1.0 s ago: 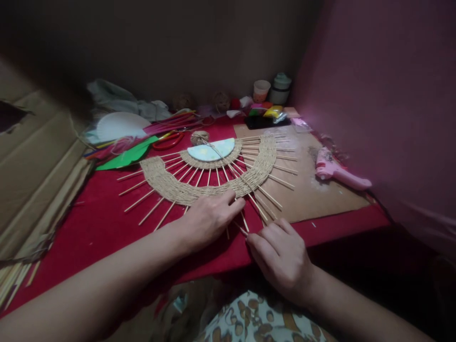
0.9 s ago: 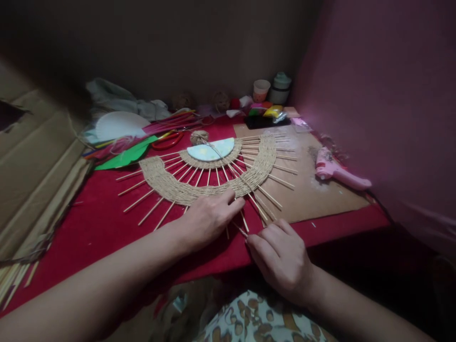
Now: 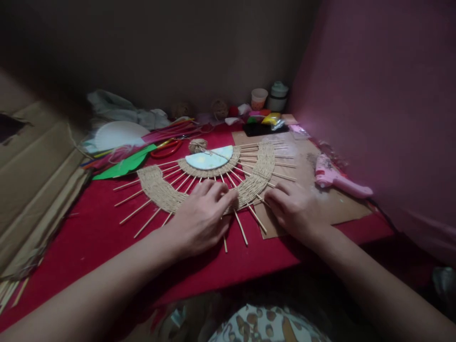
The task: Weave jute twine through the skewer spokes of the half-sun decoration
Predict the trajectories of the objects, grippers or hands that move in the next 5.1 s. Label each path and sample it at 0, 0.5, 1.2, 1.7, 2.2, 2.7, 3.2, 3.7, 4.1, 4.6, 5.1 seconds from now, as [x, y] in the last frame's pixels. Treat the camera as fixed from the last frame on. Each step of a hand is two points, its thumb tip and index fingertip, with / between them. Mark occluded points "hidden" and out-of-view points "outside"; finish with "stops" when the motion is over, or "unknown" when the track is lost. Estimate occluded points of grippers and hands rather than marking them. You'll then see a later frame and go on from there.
working strand of jute twine: [259, 199] [264, 199] [267, 201] [270, 200] [271, 195] [287, 209] [283, 218] [278, 181] [279, 184] [281, 186] [282, 185]
left hand: [229, 214]/[236, 198] [226, 210]/[232, 196] [254, 199]/[258, 190] [254, 202]/[258, 189] [251, 203]/[256, 189] [251, 204]/[256, 190] [252, 204]/[256, 190] [247, 206]/[251, 193] [250, 200]/[263, 191] [252, 199]/[271, 189] [268, 188]/[265, 189]
right hand: [268, 196]/[267, 200] [273, 196]/[272, 200] [275, 197]/[272, 201] [277, 195]/[276, 199] [280, 189]/[277, 190] [295, 209]/[294, 212] [297, 219]/[290, 224] [287, 172]/[286, 178] [288, 179]/[287, 185] [291, 182]/[289, 189] [291, 182]/[288, 187]

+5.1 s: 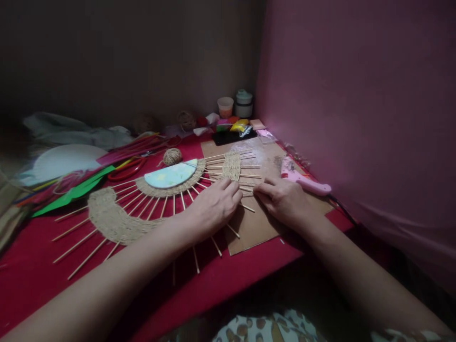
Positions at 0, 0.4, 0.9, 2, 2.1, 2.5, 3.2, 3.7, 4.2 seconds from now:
half-sun skewer and jute decoration: [173, 200] [173, 200] [172, 202] [170, 205] [170, 205] [171, 208] [178, 213] [175, 208] [176, 209]
working strand of jute twine: [251, 195] [257, 201] [256, 199] [240, 183] [239, 184] [239, 188] [244, 189] [245, 185] [242, 185]
left hand: [236, 200]/[235, 201] [235, 203]/[234, 207] [230, 210]/[229, 214] [213, 231]/[214, 200] [213, 232]/[216, 201] [209, 233]/[218, 208] [224, 234]/[225, 217] [216, 231]/[222, 208] [208, 207]/[210, 201]
right hand: [258, 191]/[257, 196] [263, 198]/[263, 202] [265, 193]/[262, 197] [241, 178]/[240, 182] [241, 178]/[240, 183] [240, 182]/[242, 187] [245, 184]/[249, 188] [246, 182]/[246, 187] [244, 180]/[243, 185]

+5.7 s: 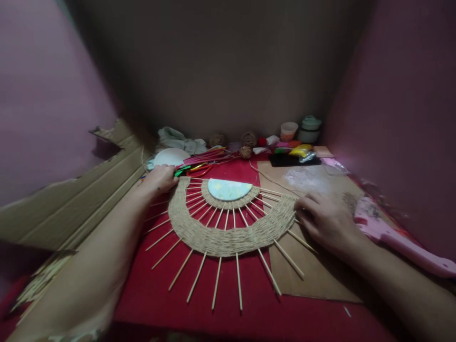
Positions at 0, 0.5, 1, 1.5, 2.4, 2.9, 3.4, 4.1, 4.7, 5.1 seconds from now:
right hand: [298, 210]/[296, 213] [299, 208]/[296, 213] [299, 209]/[295, 213] [298, 209]/[296, 214] [302, 206]/[299, 210] [305, 207]/[301, 211] [308, 204]/[301, 209] [302, 207]/[298, 208] [302, 213]/[301, 216] [303, 213]/[301, 217]

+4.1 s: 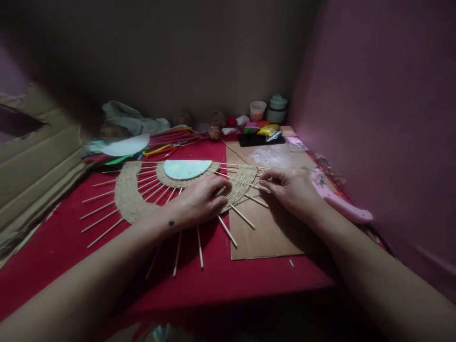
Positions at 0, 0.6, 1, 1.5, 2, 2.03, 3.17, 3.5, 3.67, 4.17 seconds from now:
working strand of jute twine: [259, 181] [260, 188] [259, 189] [260, 189] [260, 190] [261, 190] [273, 269] [274, 245] [275, 233] [278, 222]
left hand: [225, 197]/[231, 189] [226, 197]/[231, 189] [225, 197]/[231, 189] [225, 197]/[231, 189] [215, 187]/[217, 184] [215, 187]/[217, 185] [184, 219]/[194, 210] [185, 219]/[191, 210] [182, 219]/[189, 211] [181, 219]/[190, 211]
right hand: [262, 183]/[259, 184] [262, 189]/[261, 192] [263, 189]/[261, 192] [263, 188]/[261, 191] [265, 189]/[263, 194] [265, 190]/[262, 194] [287, 271]/[292, 291] unknown

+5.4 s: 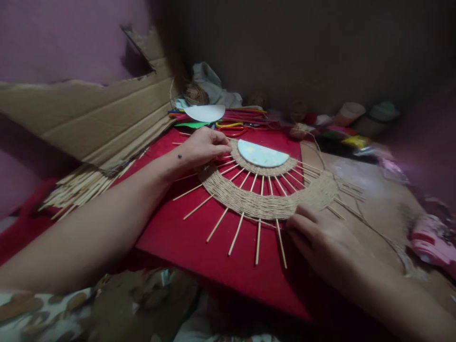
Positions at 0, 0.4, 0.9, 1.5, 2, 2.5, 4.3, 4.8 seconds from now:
working strand of jute twine: [283, 228] [283, 229] [282, 230] [282, 231] [281, 233] [279, 240] hidden [391, 280]
left hand: [232, 152]/[231, 155] [224, 146]/[224, 149] [215, 140]/[216, 145] [213, 135]/[212, 142] [208, 140]/[213, 136] [207, 136]/[209, 132] [220, 160]/[215, 158] [219, 158]/[216, 157]
right hand: [295, 225]/[291, 234] [295, 230]/[291, 236] [296, 231]/[289, 236] [295, 233]/[290, 239] [296, 233]/[288, 240] [294, 240]/[292, 254] unknown

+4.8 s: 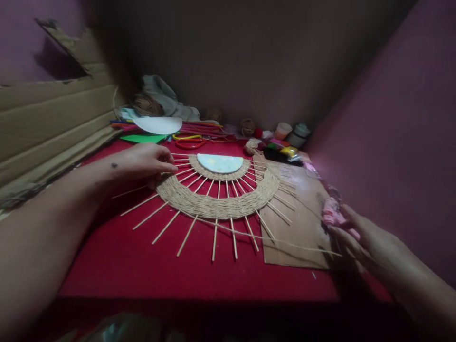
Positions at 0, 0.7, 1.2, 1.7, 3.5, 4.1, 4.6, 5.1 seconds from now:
working strand of jute twine: [317, 250] [305, 230] [304, 194] hidden [301, 209] [213, 125] [210, 185] [211, 195]
left hand: [177, 172]/[174, 171] [176, 170]/[173, 172] [176, 170]/[173, 172] [175, 169]/[172, 172] [176, 170]/[173, 172] [177, 172]/[177, 173] [175, 168]/[178, 169] [162, 157]/[164, 156]
right hand: [333, 220]/[333, 201] [319, 189]/[317, 181] [309, 194]/[307, 197] unknown

